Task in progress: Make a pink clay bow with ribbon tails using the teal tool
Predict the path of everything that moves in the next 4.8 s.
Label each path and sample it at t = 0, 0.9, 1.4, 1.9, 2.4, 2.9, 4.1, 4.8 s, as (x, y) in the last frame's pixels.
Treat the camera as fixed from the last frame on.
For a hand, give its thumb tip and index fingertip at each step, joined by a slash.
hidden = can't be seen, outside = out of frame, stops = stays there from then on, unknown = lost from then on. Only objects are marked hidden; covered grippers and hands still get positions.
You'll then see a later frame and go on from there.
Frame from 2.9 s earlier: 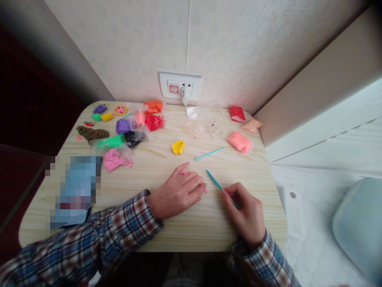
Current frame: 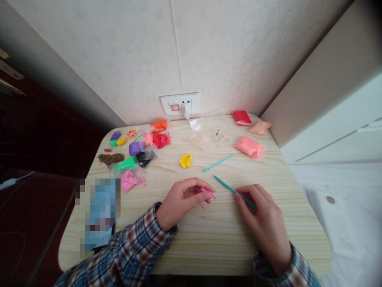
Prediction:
teal plastic clay knife: (235, 192) (226, 184) stops
left hand: (215, 195)/(214, 194) (215, 203)/(216, 200) (217, 202)/(215, 198) stops
right hand: (237, 195)/(235, 196) (223, 201)/(220, 194) (218, 202)/(218, 196) (218, 201)/(218, 195) (221, 200)/(220, 197) (220, 200)/(219, 197) (218, 200)/(217, 197) (216, 201)/(215, 194)

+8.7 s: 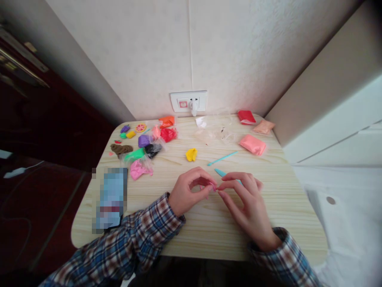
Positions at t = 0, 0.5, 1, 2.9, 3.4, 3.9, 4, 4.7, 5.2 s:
small rolled pink clay strip: (215, 187) (213, 193) (217, 192) (211, 182) (211, 181) (206, 174) (205, 173) (206, 173) (203, 172)
left hand: (214, 188)/(217, 188) (216, 193)/(221, 184) (219, 198)/(223, 188) (217, 188)/(215, 181) (216, 186)/(213, 181) unknown

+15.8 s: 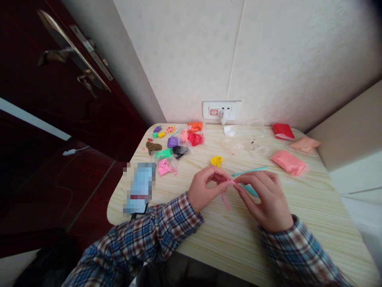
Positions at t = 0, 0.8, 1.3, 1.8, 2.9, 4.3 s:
small rolled pink clay strip: (231, 182) (231, 181) (230, 182) (232, 183) (236, 175) (231, 182)
dark red wooden door: (63, 89) (63, 89) (63, 89) (63, 89) (33, 59) outside
left hand: (234, 184)/(230, 182) (232, 183)/(231, 177) (232, 182)/(230, 179) (225, 178)/(224, 172) (132, 101)/(130, 94) (62, 155)/(60, 162)
right hand: (236, 186)/(235, 184) (236, 186)/(235, 185) (234, 188)/(234, 186) (234, 187)/(233, 187) (239, 179)/(236, 179) (234, 186)/(232, 186)

